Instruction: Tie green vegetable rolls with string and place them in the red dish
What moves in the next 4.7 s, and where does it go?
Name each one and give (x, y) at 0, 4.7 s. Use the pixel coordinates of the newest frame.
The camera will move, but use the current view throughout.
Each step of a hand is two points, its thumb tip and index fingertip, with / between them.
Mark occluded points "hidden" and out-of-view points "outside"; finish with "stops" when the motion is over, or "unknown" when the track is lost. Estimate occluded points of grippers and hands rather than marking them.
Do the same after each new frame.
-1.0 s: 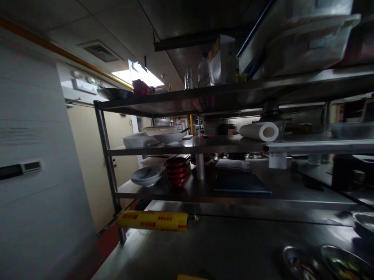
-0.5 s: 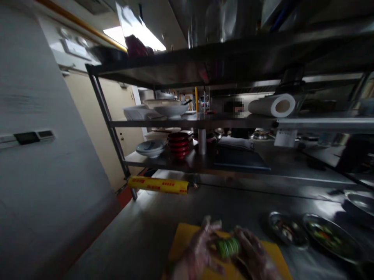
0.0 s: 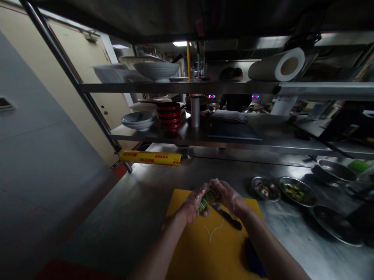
green vegetable roll: (206, 200) (143, 209)
left hand: (208, 185)/(214, 190) (133, 223)/(145, 201)

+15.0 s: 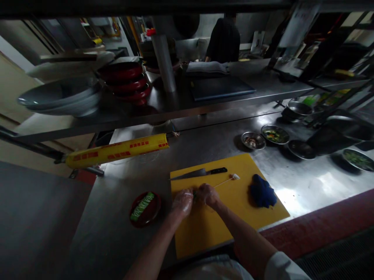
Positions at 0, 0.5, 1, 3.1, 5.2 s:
green vegetable roll: (195, 194) (188, 196) (196, 193) (215, 192) (213, 192)
left hand: (191, 198)/(195, 196) (192, 199)/(191, 193) (194, 186)/(197, 183) (213, 202)/(211, 196) (217, 206)/(213, 199)

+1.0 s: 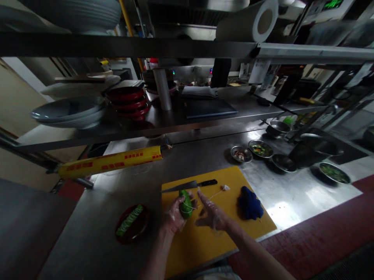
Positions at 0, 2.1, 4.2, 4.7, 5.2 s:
green vegetable roll: (186, 204) (203, 202) (201, 202) (211, 204) (209, 199)
white string: (221, 191) hidden hidden (211, 203) (211, 197)
left hand: (185, 197)/(188, 194) (201, 212)/(199, 206) (204, 216)/(201, 209) (216, 214)/(212, 199) (213, 213)/(202, 187)
right hand: (196, 226)/(194, 204) (218, 215)/(219, 220) (211, 206)/(212, 210) unknown

